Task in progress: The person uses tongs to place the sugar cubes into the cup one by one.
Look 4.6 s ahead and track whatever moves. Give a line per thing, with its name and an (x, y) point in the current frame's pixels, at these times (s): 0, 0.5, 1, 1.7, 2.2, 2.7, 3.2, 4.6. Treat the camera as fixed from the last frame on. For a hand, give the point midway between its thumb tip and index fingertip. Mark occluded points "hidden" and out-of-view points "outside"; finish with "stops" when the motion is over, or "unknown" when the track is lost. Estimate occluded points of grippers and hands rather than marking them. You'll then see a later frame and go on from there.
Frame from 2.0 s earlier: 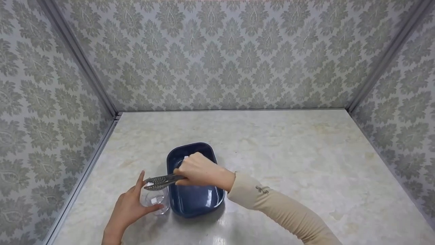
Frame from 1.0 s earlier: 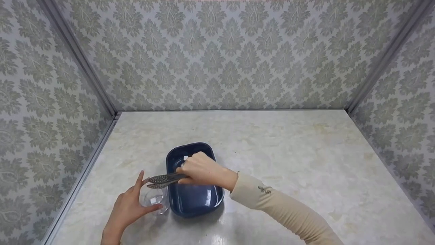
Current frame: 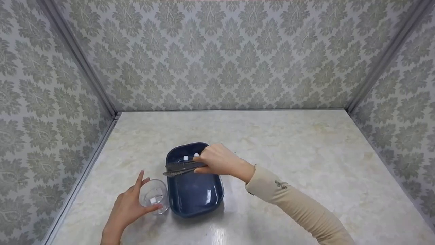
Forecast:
metal tongs: (184, 167) (190, 161) (195, 156) (199, 155) (202, 155) (204, 157) (206, 161) (207, 165)
right hand: (195, 167) (200, 163) (207, 158) stops

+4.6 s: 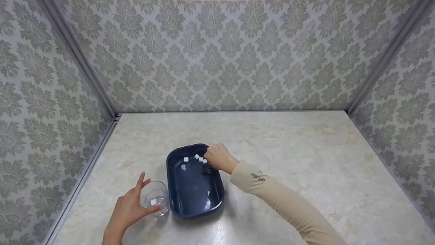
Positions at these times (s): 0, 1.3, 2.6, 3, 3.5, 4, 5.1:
metal tongs: (208, 167) (209, 167) (209, 166) (210, 164) (209, 161) (207, 157) (170, 164)
white sugar cube: hidden hidden (200, 170) (200, 167) (197, 163) (193, 158) (152, 165)
right hand: (210, 157) (213, 164) (218, 167) (219, 166) (220, 164) (216, 159) (180, 165)

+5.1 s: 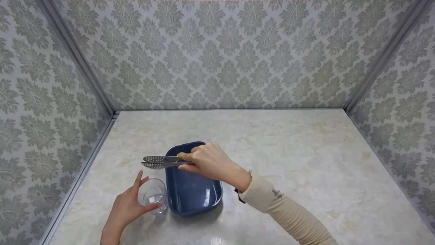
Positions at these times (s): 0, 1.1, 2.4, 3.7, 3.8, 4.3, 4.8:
metal tongs: (168, 162) (161, 174) (183, 167) (210, 149) (210, 147) (207, 139) (201, 139)
white sugar cube: (150, 163) (148, 176) (150, 202) stops
right hand: (178, 163) (171, 174) (191, 168) (215, 150) (216, 148) (211, 141) (205, 142)

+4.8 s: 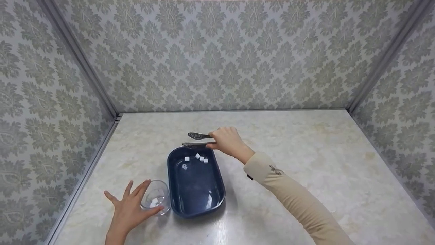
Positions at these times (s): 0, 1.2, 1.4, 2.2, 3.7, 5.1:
metal tongs: (203, 140) (205, 153) (205, 155) (204, 156) (207, 174) (207, 171)
white sugar cube: (202, 159) (202, 159) (202, 159) hidden (197, 174) (189, 167)
right hand: (207, 143) (209, 152) (209, 152) (210, 155) (215, 176) (212, 173)

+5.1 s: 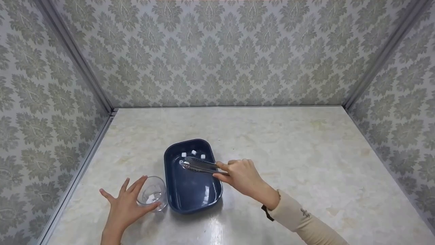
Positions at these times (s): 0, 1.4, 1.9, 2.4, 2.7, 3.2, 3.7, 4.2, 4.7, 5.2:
metal tongs: (205, 167) (163, 178) (163, 185) (163, 185) (165, 182) (169, 180) (176, 172) (184, 162) (191, 151) (197, 141)
white sugar cube: (186, 163) (146, 177) (153, 199) stops
right hand: (210, 170) (172, 179) (172, 185) (172, 184) (174, 182) (178, 180) (183, 172) (190, 163) (196, 154) (200, 144)

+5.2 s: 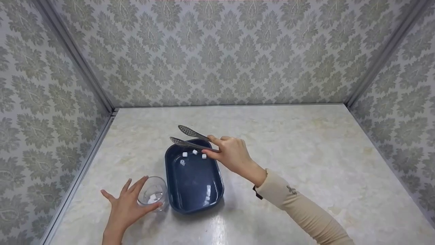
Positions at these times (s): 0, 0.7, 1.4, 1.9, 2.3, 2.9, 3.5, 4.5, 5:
metal tongs: (198, 141) (197, 137) (198, 140) (200, 144) (201, 145) (201, 148) (200, 152) stops
right hand: (201, 144) (200, 139) (203, 146) (206, 150) (207, 151) (207, 150) (204, 153) (207, 153) (208, 154)

